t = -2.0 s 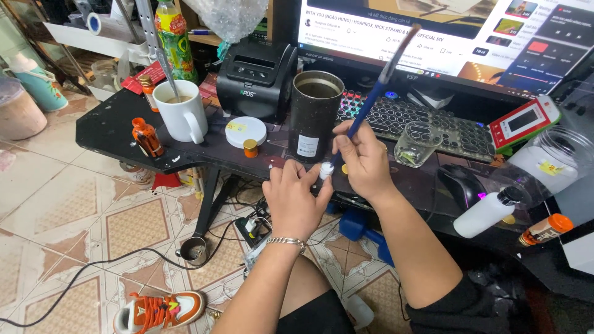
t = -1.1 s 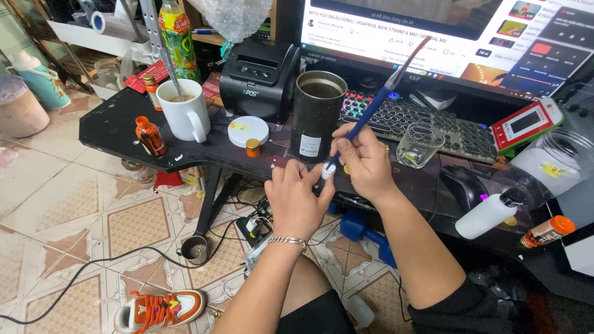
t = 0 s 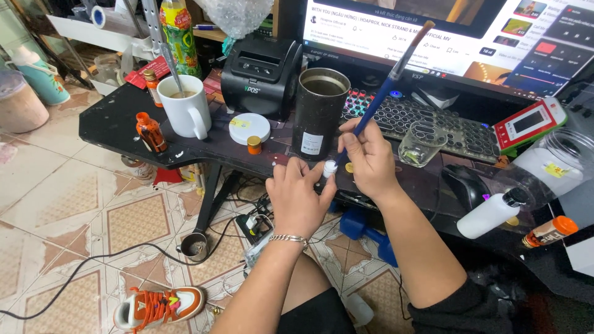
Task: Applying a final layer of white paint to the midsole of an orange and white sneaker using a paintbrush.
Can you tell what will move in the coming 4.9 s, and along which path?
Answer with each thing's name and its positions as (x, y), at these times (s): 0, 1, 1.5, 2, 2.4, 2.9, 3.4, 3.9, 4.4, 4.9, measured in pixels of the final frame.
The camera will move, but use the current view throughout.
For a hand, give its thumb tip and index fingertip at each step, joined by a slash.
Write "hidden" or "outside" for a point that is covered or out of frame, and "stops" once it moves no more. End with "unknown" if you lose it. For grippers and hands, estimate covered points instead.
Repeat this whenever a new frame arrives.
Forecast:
blue-handled paintbrush: (381, 95) (380, 98) (382, 99) (407, 98) (413, 107) (425, 116) (439, 129) (429, 136) (367, 176) (317, 209)
left hand: (331, 177)/(323, 168) (331, 177)/(322, 168) (331, 177)/(323, 168) (331, 177)/(323, 169) (331, 176)/(323, 168) (331, 175)/(322, 167) (331, 175)/(322, 167) (329, 178)/(320, 166) (335, 175)/(323, 158) (204, 295)/(203, 291)
right hand: (347, 132)/(341, 130) (346, 133)/(340, 130) (347, 133)/(341, 130) (372, 121)/(365, 118) (376, 127)/(365, 120) (386, 134)/(376, 129) (394, 140)/(385, 133) (395, 144)/(390, 137) unknown

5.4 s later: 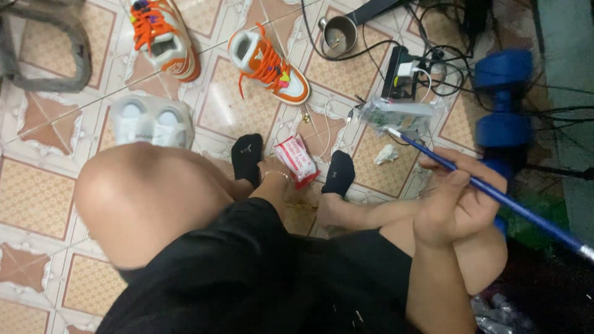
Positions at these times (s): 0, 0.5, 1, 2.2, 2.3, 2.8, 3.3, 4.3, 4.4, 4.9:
blue-handled paintbrush: (515, 206) (524, 197) (534, 195) (506, 169) (499, 157) (456, 138) (444, 140) (459, 147) (463, 148) (463, 135)
paint-stained white face mask: hidden hidden hidden (340, 139) (339, 130) (331, 127) (337, 125) (347, 133) (347, 136) (345, 143)
left hand: (286, 175)/(279, 164) (290, 167)/(285, 162) (286, 167)/(280, 166) (353, 102)/(351, 97) (359, 108)/(357, 82) (345, 107)/(357, 101) (343, 109)/(352, 113) (343, 96)/(352, 88) (346, 100)/(352, 94) (359, 127)/(370, 108)
right hand: (462, 171)/(467, 164) (461, 159)/(469, 152) (473, 148)/(464, 144) (436, 131)/(441, 133) (424, 122)/(431, 126) (405, 115)/(406, 119) (402, 118)/(398, 124) (425, 133)/(442, 132) (422, 133)/(440, 135) (423, 120)/(434, 124)

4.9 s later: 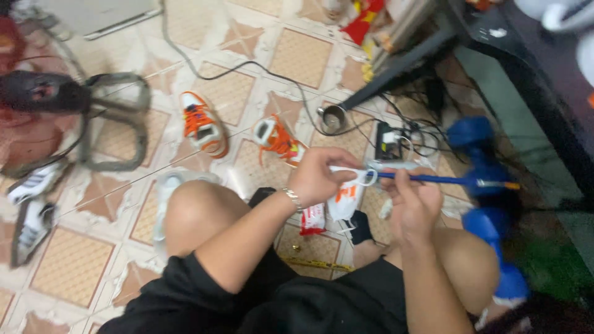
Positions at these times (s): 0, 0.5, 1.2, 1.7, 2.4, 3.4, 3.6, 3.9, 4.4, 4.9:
blue-handled paintbrush: (436, 179) (429, 186) (468, 189) (431, 178) (365, 183) (366, 188) (385, 178) (393, 180) (425, 181) (450, 194)
paint-stained white face mask: (345, 193) (330, 206) (318, 217) stops
orange and white sneaker with pink and yellow charms: (279, 141) (279, 141) (285, 141) (282, 143) (315, 145) (325, 148) (325, 158) (326, 161) (313, 155) (308, 151)
left hand: (354, 177)/(360, 161) (325, 183)/(328, 182) (275, 155)/(269, 139) (277, 137)/(274, 137) (281, 129)/(275, 137) (294, 145)/(283, 150) (293, 151)/(281, 155) (293, 154)/(280, 156) (283, 149)/(269, 151) (276, 147)/(262, 148)
right hand: (403, 171)/(413, 173) (427, 184)/(454, 172) (454, 176)/(447, 170) (439, 166)/(427, 175) (339, 176)/(358, 177) (335, 185)/(360, 187) (354, 175)/(378, 181) (368, 171)/(388, 181) (452, 183)/(424, 182) (483, 195)/(440, 174)

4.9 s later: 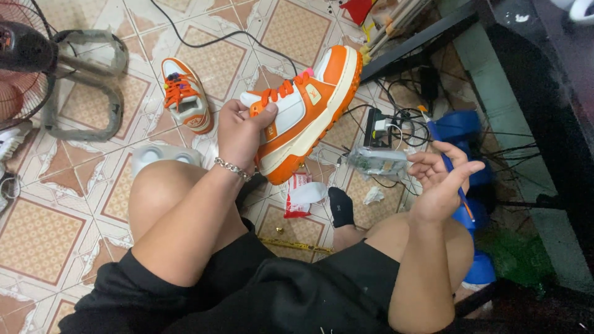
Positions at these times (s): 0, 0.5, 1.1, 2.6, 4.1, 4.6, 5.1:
blue-handled paintbrush: (446, 163) (442, 163) (432, 155) (387, 152) (393, 154) (389, 156) (404, 149)
orange and white sneaker with pink and yellow charms: (303, 113) (281, 95) (258, 88) (268, 99) stops
orange and white sneaker with purple charms: (187, 96) (187, 96) (187, 96) (295, 39) (347, 121) (352, 122) (312, 121)
left hand: (270, 108)/(254, 109) (261, 72)/(253, 84) (252, 101)/(242, 94) (271, 109)/(253, 113) (316, 171)/(296, 163) (317, 148)/(289, 166) (317, 133)/(296, 144)
right hand: (481, 164)/(438, 144) (456, 155)/(437, 146) (466, 169)/(445, 163) (397, 145)/(377, 145) (365, 149)/(378, 130) (365, 152)/(376, 139) (437, 146)/(405, 152)

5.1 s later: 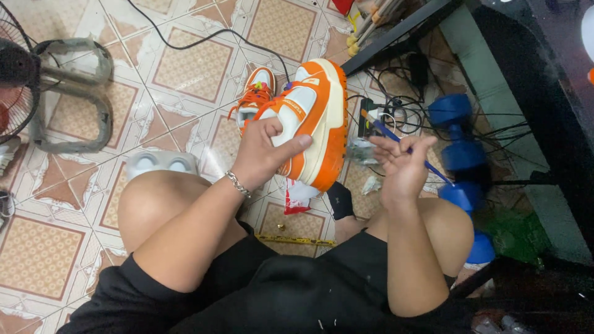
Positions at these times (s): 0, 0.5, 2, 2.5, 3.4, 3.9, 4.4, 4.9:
blue-handled paintbrush: (404, 146) (425, 158) outside outside outside (563, 248) (444, 194) (428, 223)
orange and white sneaker with purple charms: (306, 123) (290, 123) (283, 147) (282, 145) (307, 142) (312, 140) (308, 143) (304, 149)
left hand: (313, 137)/(291, 149) (293, 140)/(263, 151) (283, 146)/(275, 150) (283, 146)/(272, 145) (314, 131)/(305, 143) (319, 128)/(308, 136) (317, 140)/(306, 149) (317, 140)/(294, 154)
right hand: (439, 141)/(405, 148) (415, 143)/(395, 145) outside outside outside (550, 225)/(559, 230) (408, 176)/(424, 175) (369, 197)/(387, 199)

